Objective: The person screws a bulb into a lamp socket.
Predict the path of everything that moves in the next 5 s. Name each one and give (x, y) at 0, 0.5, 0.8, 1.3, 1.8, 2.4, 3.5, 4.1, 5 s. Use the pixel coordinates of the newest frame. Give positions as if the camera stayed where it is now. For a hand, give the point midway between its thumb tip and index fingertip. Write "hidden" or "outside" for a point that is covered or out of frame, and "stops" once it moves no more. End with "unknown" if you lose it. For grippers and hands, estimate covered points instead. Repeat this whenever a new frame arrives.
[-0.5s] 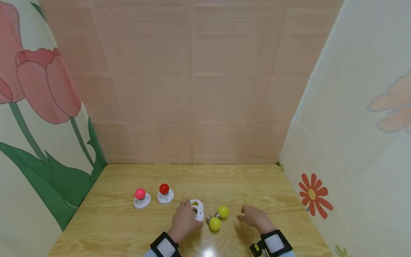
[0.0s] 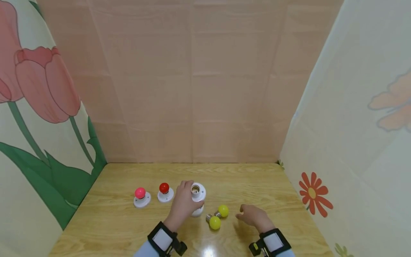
white lamp socket: (197, 192) (198, 195) (198, 197) (200, 198) (199, 198) (199, 199) (206, 200) (208, 203) (207, 203)
yellow light bulb: (215, 223) (215, 223) (213, 221) (213, 222) (213, 222) (213, 223) (220, 184) (209, 190) (207, 192)
left hand: (210, 193) (211, 196) (211, 198) (213, 199) (211, 200) (212, 200) (218, 201) stops
right hand: (250, 216) (227, 207) (222, 219) (221, 222) (221, 223) (220, 223) (226, 184) (217, 189) (215, 191)

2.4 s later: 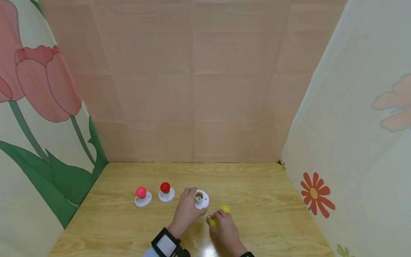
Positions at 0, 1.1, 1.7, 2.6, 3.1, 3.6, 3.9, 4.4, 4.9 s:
white lamp socket: (200, 199) (207, 200) (209, 203) stops
yellow light bulb: (214, 223) (221, 184) (210, 190) (208, 192) stops
left hand: (213, 200) (220, 201) stops
right hand: (221, 223) (227, 184) (218, 189) stops

